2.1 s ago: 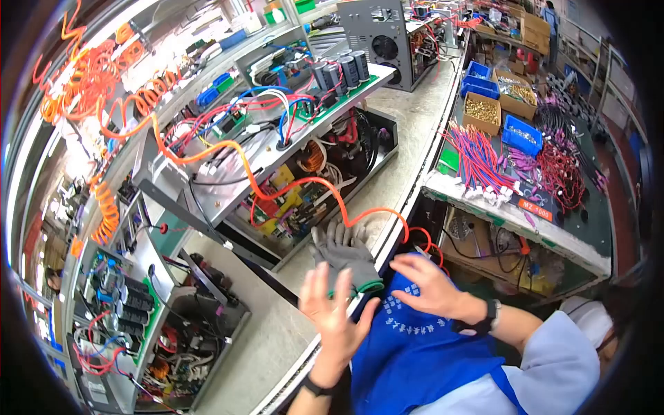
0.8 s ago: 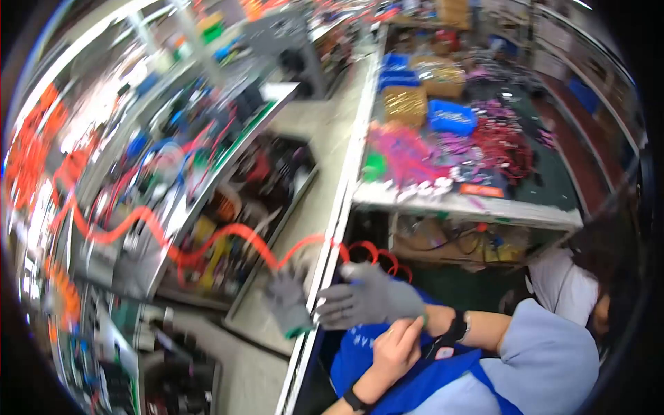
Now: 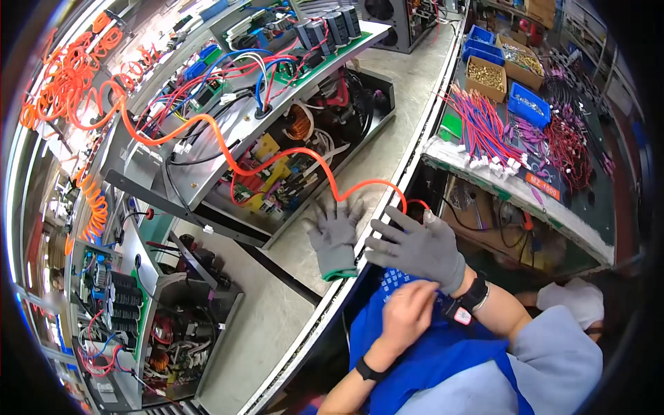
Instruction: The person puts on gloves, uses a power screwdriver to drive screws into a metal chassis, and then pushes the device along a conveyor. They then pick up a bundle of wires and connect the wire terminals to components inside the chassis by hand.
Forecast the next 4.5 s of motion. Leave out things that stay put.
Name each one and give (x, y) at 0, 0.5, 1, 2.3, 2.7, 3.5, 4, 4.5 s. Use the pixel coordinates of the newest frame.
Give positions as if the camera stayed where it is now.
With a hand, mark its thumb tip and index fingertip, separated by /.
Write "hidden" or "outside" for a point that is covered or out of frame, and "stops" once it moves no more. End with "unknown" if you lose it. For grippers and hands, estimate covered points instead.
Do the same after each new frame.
orange coiled air hose: (244, 171) (244, 171) (244, 171) (484, 329) (525, 329) (507, 304) (503, 335) (492, 366)
left hand: (430, 293)/(431, 283) (366, 270)/(362, 274) (399, 269)/(407, 273) (550, 341)/(568, 324) (581, 350)/(596, 347) (588, 276)/(593, 282) (532, 374)/(536, 375) (561, 209)/(552, 171)
right hand: (426, 216)/(389, 211) (392, 274)/(393, 231) (415, 268)/(417, 248) (417, 343)/(426, 316) (461, 325)/(475, 301) (498, 321)/(511, 302) (560, 385)/(570, 370) (530, 396)/(529, 406)

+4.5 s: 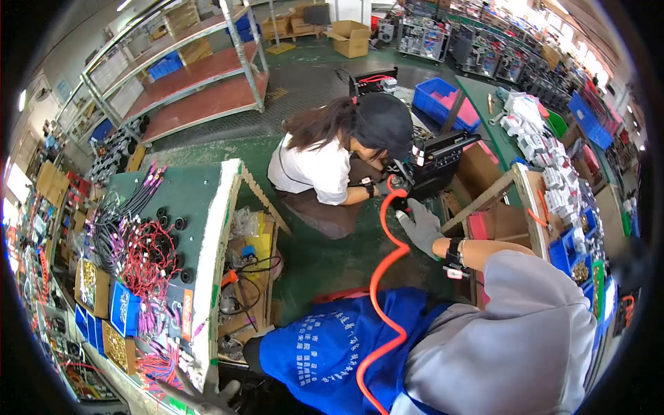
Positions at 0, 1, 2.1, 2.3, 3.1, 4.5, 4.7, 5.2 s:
orange coiled air hose: (379, 306) (378, 260) (367, 272) (364, 273) (359, 270) (359, 263) (357, 262) (353, 265)
left hand: (198, 387)/(171, 379) (364, 266)/(365, 258) (342, 275)/(347, 266) stops
right hand: (400, 216)/(410, 202) (411, 205)/(409, 208) (404, 264)/(391, 258) (382, 268)/(384, 262) (361, 241)/(364, 242) (371, 280)/(378, 279) (372, 281)/(379, 279) unknown

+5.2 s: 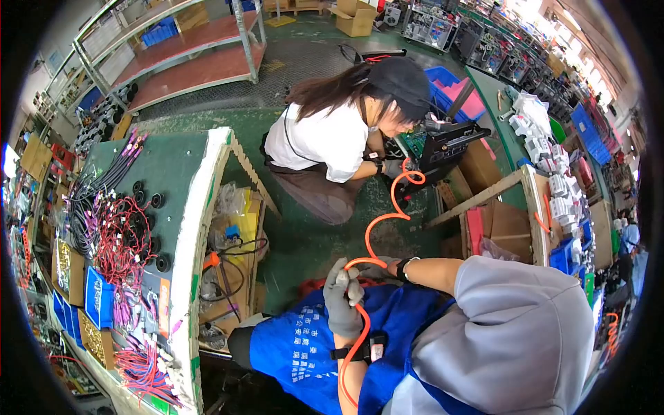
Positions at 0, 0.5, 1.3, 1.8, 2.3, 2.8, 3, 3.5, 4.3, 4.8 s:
pneumatic screwdriver: (388, 177) (388, 177) (388, 177) (388, 177) (388, 177) (341, 230) (377, 228) (413, 153) (354, 220) (314, 267)
orange coiled air hose: (361, 262) (360, 262) (361, 262) (362, 267) (345, 293) (343, 339) (391, 345) (396, 347) (386, 347) (381, 352)
left hand: (341, 274)/(346, 261) (340, 273)/(346, 260) (340, 273)/(345, 261) (339, 273)/(344, 261) (316, 300)/(328, 282) (270, 405)/(281, 385) (257, 334)/(273, 314) (298, 261)/(314, 266) (275, 286)/(284, 274) (241, 294)/(254, 282)

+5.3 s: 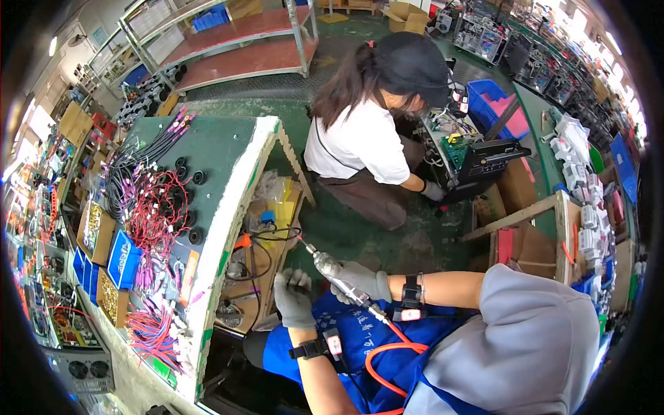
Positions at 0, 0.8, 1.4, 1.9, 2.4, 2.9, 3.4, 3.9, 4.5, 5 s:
pneumatic screwdriver: (338, 278) (378, 279) (310, 343) outside hidden hidden hidden hidden hidden hidden
orange coiled air hose: (384, 358) (356, 353) (360, 399) outside hidden hidden hidden hidden hidden hidden
left hand: (276, 275)/(289, 273) (278, 273)/(290, 270) (332, 305)/(330, 296) (303, 414)/(296, 400) outside outside outside outside outside outside
right hand: (324, 266)/(330, 282) (351, 264)/(362, 283) (331, 262)/(341, 278) outside/(243, 393) outside outside outside outside outside outside

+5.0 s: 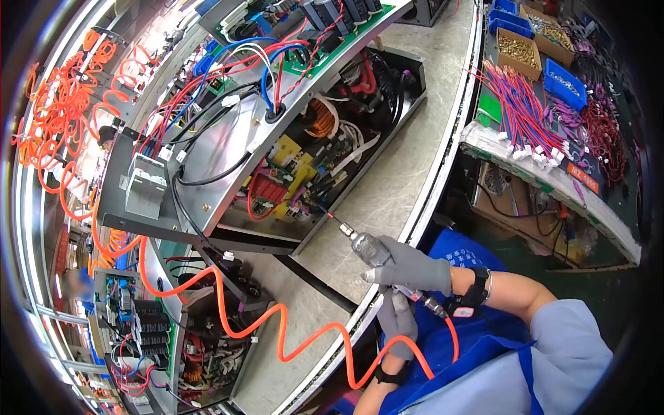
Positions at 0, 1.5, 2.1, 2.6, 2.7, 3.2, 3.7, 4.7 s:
pneumatic screwdriver: (376, 256) (372, 264) (370, 269) (495, 235) (535, 222) hidden hidden hidden
orange coiled air hose: (230, 330) (241, 322) (235, 341) (429, 341) (431, 320) (385, 64) (361, 52) outside
left hand: (394, 292)/(407, 294) (380, 307)/(384, 309) (381, 306)/(383, 306) (271, 396)/(262, 335) outside/(225, 337) (552, 125)/(523, 78) (466, 259)/(454, 222) (173, 311)/(156, 296)
right hand: (365, 276)/(368, 252) (361, 269)/(358, 268) (362, 269)/(356, 270) (494, 223)/(481, 225) (544, 188)/(533, 206) (619, 133)/(624, 117) (565, 35)/(548, 17) outside

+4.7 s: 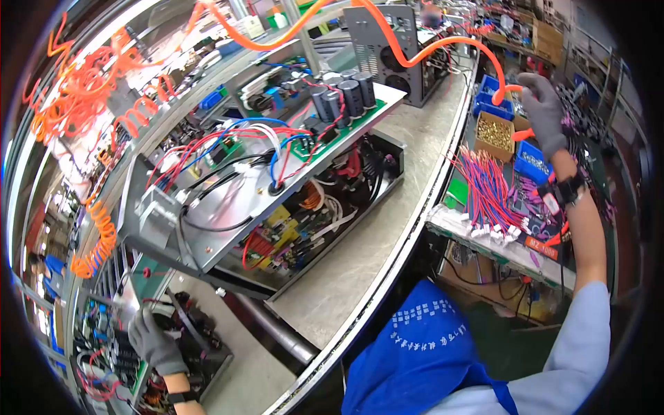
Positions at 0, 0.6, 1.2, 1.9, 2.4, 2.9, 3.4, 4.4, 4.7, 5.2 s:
orange coiled air hose: (399, 57) (325, 128) (315, 121) stops
open metal chassis with electronics: (150, 348) (142, 374) (142, 393) (121, 372) stops
left hand: (156, 326)/(144, 310) (135, 379)/(121, 361) (134, 364)/(110, 355) (242, 267)/(215, 268) (249, 278)/(220, 277) (340, 256)/(302, 243) (334, 257)/(317, 250) (341, 253)/(316, 242) (334, 253)/(324, 247) (333, 252)/(321, 247)
right hand: (526, 88)/(520, 77) (454, 154)/(448, 150) (405, 75)/(421, 77) (384, 88)/(390, 107) (503, 257)/(493, 253) (342, 230)/(339, 224) (336, 228)/(340, 229) (342, 229)/(341, 225) (335, 227)/(341, 227) (344, 227)/(344, 218)

